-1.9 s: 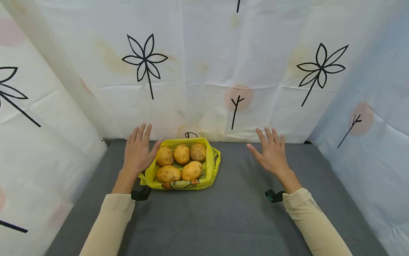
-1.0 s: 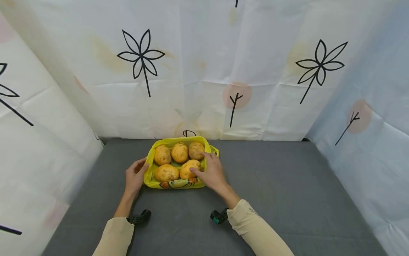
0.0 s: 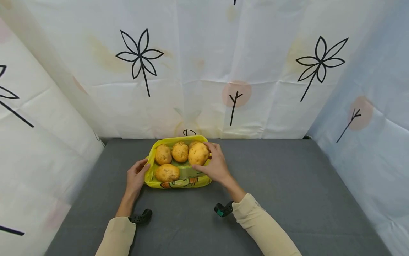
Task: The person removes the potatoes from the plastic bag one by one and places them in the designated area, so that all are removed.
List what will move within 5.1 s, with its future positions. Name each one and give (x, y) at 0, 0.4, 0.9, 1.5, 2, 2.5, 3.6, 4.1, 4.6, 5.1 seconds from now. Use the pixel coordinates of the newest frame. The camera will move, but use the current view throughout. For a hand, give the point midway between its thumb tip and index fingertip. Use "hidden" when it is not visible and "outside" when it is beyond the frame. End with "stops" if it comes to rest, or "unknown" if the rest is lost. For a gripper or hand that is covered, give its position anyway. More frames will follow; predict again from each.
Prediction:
yellow potato: (199, 154) (227, 148) (231, 150) stops
brownish potato: (194, 144) (194, 144) (194, 144) (194, 144) (194, 144) (197, 149) (202, 143) (240, 140) (249, 151) (248, 150)
right hand: (197, 154) (225, 148) (230, 150) (230, 146) (205, 144) (194, 148) (200, 144) (239, 140) (248, 150) (247, 150)

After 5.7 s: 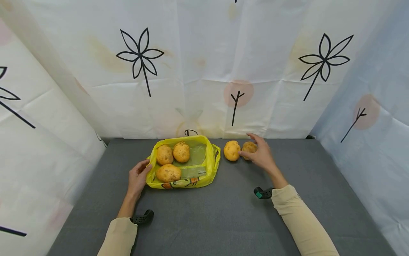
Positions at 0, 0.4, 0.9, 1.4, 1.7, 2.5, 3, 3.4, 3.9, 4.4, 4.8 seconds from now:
round yellow potato: (181, 152) (181, 152) (181, 152) (182, 152) (181, 151) (207, 143) (246, 141) (265, 144) (268, 148) stops
right hand: (243, 143) (212, 144) (184, 145) (178, 150) (177, 150) (206, 142) (246, 140) (265, 142) (269, 146) stops

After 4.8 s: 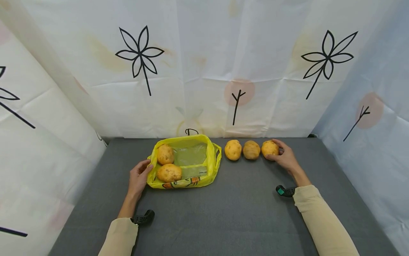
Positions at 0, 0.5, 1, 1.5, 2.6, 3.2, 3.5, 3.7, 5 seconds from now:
oblong yellow potato: (169, 173) (169, 173) (169, 173) (169, 173) (169, 174) (193, 154) (217, 147) (232, 145) (288, 149)
right hand: (270, 148) (270, 148) (269, 143) (227, 144) (163, 172) (188, 152) (214, 146) (229, 143) (288, 145)

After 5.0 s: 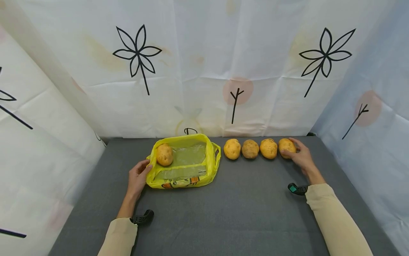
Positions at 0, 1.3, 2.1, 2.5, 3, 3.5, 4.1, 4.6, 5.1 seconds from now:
golden potato: (165, 155) (165, 155) (165, 155) (165, 155) (165, 155) (164, 154) (175, 152) (202, 145) (237, 141)
right hand: (287, 144) (276, 136) (216, 140) (189, 146) (166, 150) (159, 153) (171, 152) (200, 145) (236, 141)

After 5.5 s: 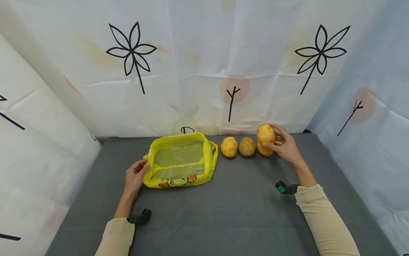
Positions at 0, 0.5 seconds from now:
golden potato: (266, 135) (297, 135)
right hand: (267, 134) (298, 131)

